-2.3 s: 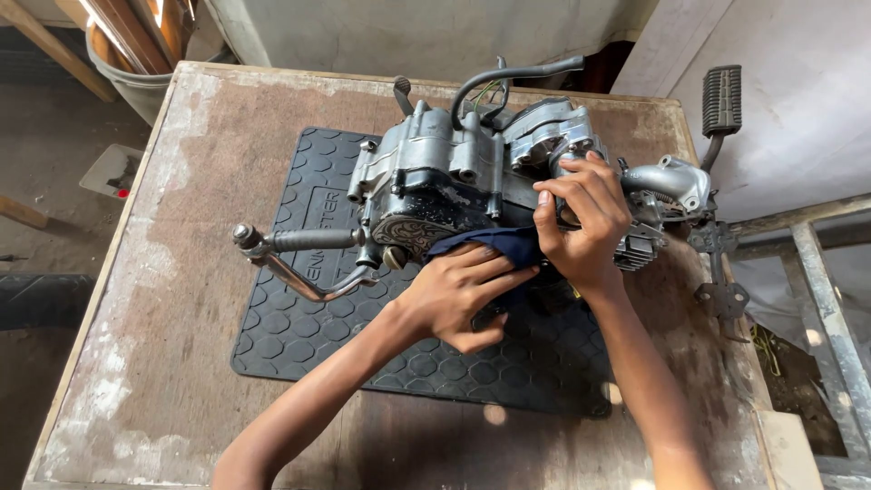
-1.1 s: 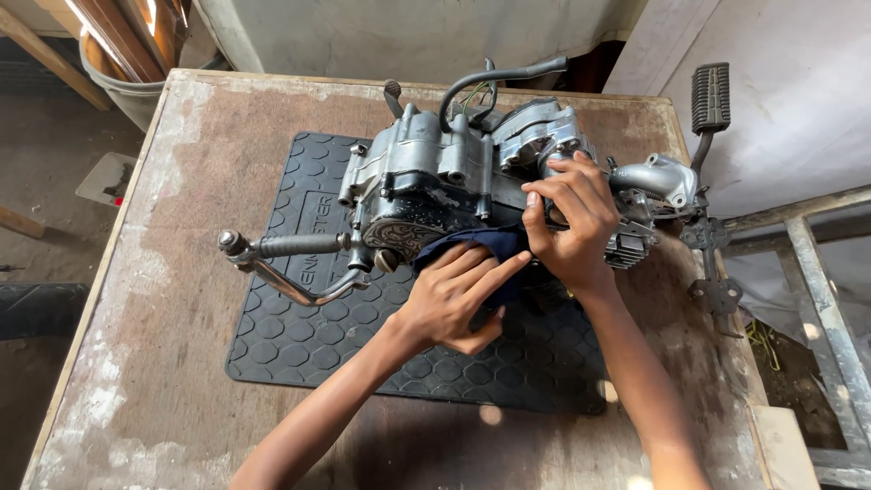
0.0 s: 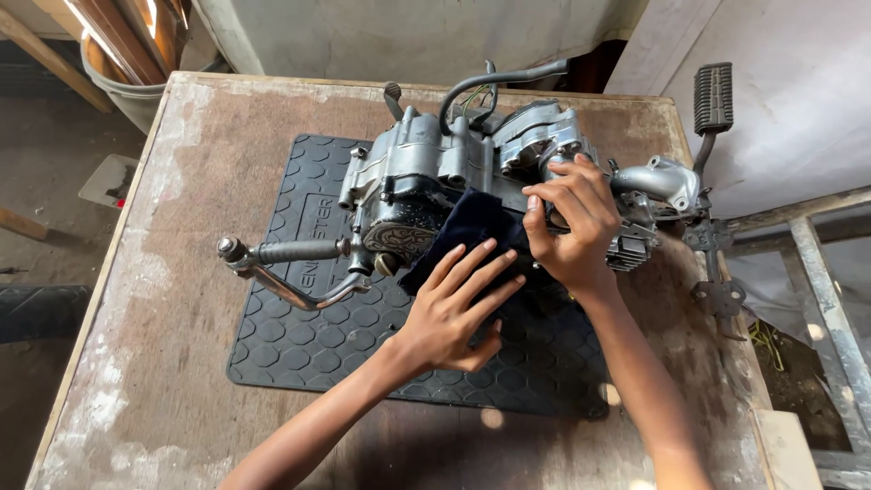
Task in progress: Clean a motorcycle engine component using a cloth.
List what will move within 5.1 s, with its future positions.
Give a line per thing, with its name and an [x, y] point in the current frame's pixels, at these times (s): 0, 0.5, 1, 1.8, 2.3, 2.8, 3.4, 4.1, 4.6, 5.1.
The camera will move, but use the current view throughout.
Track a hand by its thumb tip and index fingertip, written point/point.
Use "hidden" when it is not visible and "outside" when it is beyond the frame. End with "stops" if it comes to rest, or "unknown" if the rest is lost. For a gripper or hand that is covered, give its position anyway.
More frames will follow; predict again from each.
dark blue cloth: [470, 237] [486, 228] [455, 251] [487, 253] [463, 273] [481, 253] [464, 270] [479, 263] [467, 261] [453, 268]
left hand: [501, 321]/[528, 277] [515, 302]/[532, 266] [479, 340]/[499, 287] [489, 320]/[515, 268] [464, 331]/[474, 285] [496, 315]/[522, 274] [475, 329]/[476, 273] [474, 328]/[498, 285] [475, 313]/[506, 279] [470, 320]/[502, 280]

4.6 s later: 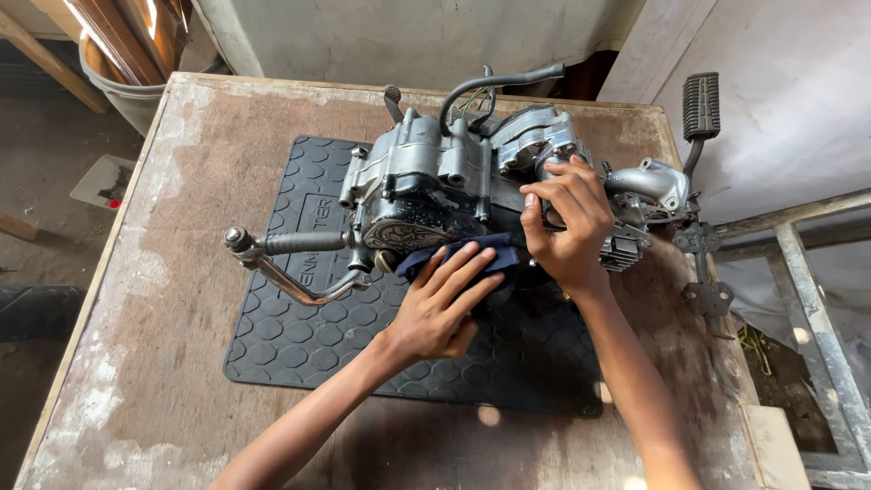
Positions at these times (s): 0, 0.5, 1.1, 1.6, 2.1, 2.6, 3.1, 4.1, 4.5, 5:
dark blue cloth: [465, 256] [452, 264] [455, 253] [453, 279] [450, 255] [448, 273] [466, 253] [480, 242] [482, 245] [474, 241]
left hand: [473, 307]/[503, 273] [468, 315]/[499, 274] [511, 307]/[529, 262] [473, 331]/[479, 280] [520, 314]/[533, 272] [458, 316]/[480, 274] [528, 295]/[537, 263] [510, 272]/[532, 259] [516, 281]/[530, 266] [513, 279]/[527, 262]
right hand: [529, 190]/[519, 191] [529, 190]/[518, 190] [527, 189]/[520, 191] [528, 189]/[519, 191] [528, 190]/[519, 192] [528, 190]/[518, 191] [536, 189]/[528, 191] [550, 180]/[537, 180] stops

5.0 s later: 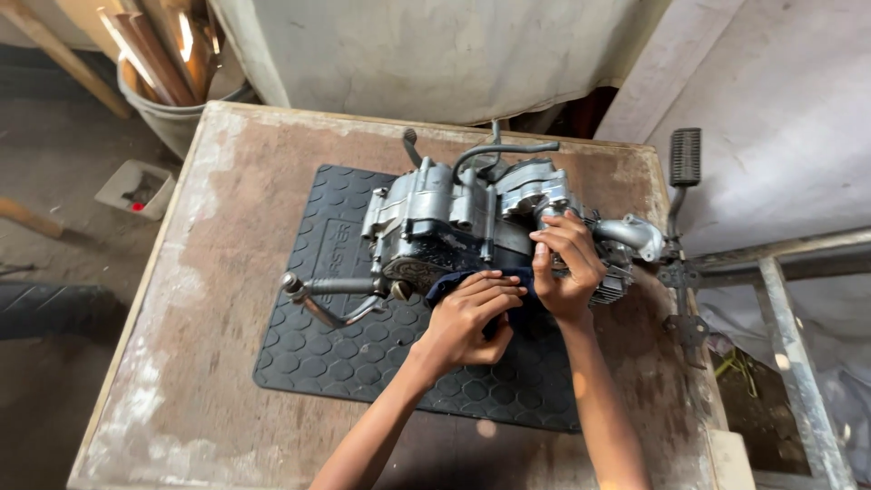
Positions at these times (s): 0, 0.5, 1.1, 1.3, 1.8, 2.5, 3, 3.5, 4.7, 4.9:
dark blue cloth: [476, 284] [474, 295] [492, 273] [495, 291] [501, 303] [504, 302] [504, 303] [506, 302] [505, 303] [481, 289]
left hand: [508, 318]/[520, 305] [498, 317]/[517, 292] [460, 283]/[475, 266] [388, 254]/[403, 241] [397, 242]/[393, 228] stops
right hand: [539, 237]/[528, 233] [532, 246]/[523, 237] [457, 319]/[455, 301] [474, 320]/[469, 299] [473, 333]/[474, 298] [476, 329]/[480, 297] [479, 328]/[482, 297] [479, 329]/[483, 299] [475, 330]/[479, 302] [433, 328]/[428, 307]

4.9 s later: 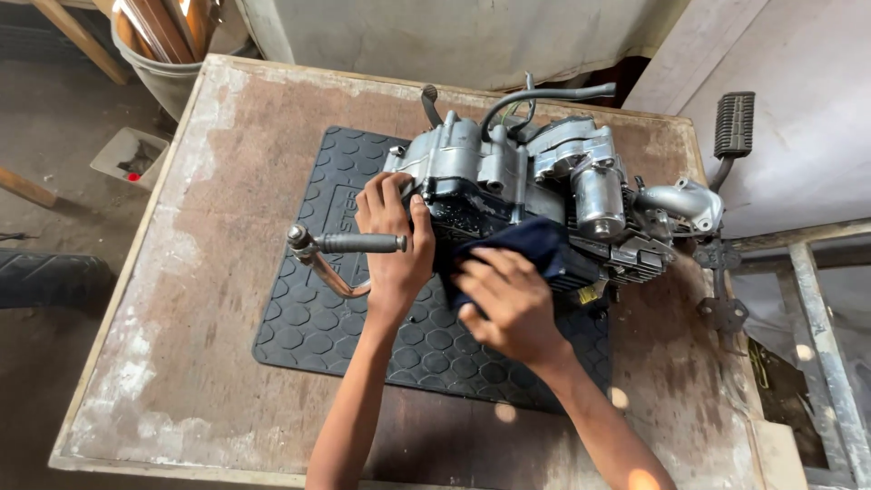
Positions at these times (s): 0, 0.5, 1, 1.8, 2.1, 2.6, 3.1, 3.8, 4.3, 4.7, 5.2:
dark blue cloth: [514, 255] [522, 265] [511, 255] [531, 249] [506, 238] [526, 242] [522, 242] [525, 236] [517, 233] [531, 239] [512, 237]
right hand: [460, 296]/[454, 274] [524, 305]/[507, 287] [491, 307]/[471, 296] [531, 288]/[513, 283] [475, 293]/[460, 295] [509, 288]/[498, 276] [500, 298]/[488, 292] [489, 311]/[476, 299] [465, 304]/[459, 292] [507, 306]/[491, 289] [473, 305]/[464, 294]

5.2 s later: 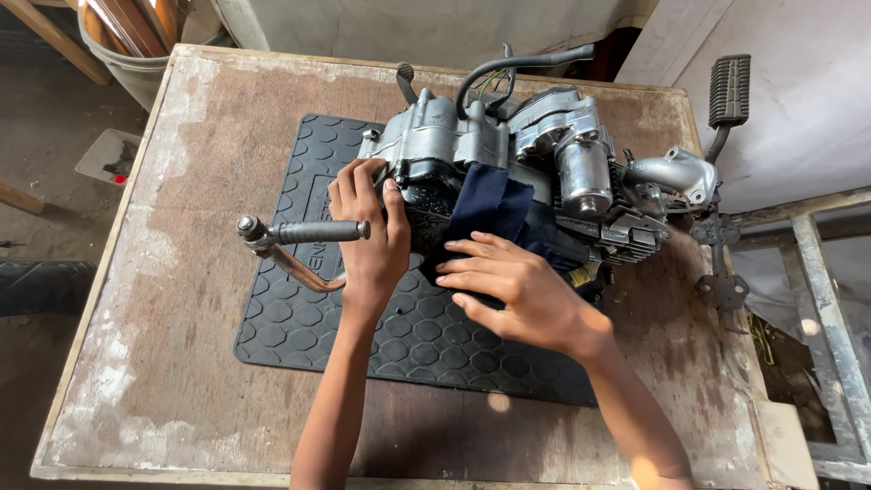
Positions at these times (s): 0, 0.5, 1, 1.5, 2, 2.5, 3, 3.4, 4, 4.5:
dark blue cloth: [490, 222] [504, 221] [516, 234] [513, 227] [511, 234] [516, 248] [519, 231] [518, 247] [515, 255] [518, 229]
right hand: [451, 296]/[442, 285] [465, 291]/[453, 276] [500, 293]/[480, 280] [461, 294]/[449, 284] [472, 292]/[460, 275] [502, 289]/[484, 277] [472, 291]/[458, 282] [484, 288]/[469, 275] [495, 287]/[480, 269] [479, 292]/[456, 287]

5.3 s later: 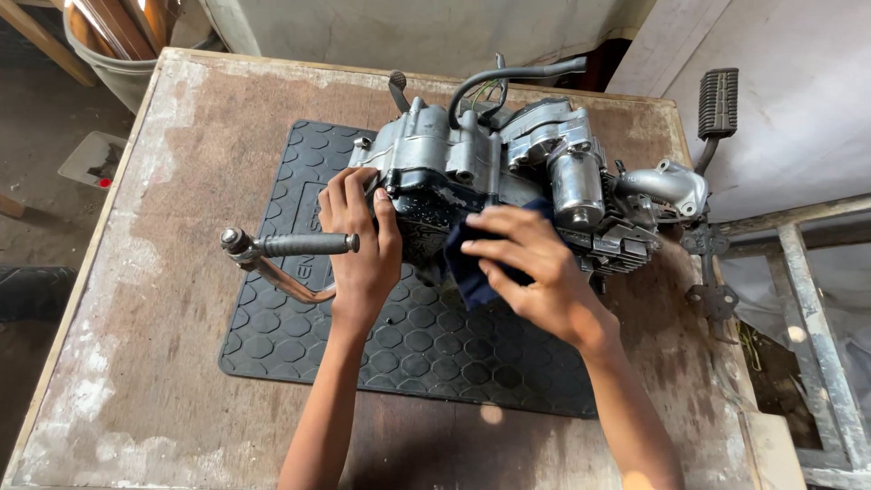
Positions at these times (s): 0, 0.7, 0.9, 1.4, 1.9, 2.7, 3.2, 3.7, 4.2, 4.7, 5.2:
right hand: [480, 261]/[463, 251] [496, 297]/[470, 257] [471, 298]/[457, 259] [502, 310]/[476, 265] [463, 299]/[445, 251] [474, 301]/[450, 255] [455, 294]/[433, 263] [500, 297]/[477, 267] [449, 317]/[437, 273] [441, 321]/[437, 298] [493, 297]/[463, 294]

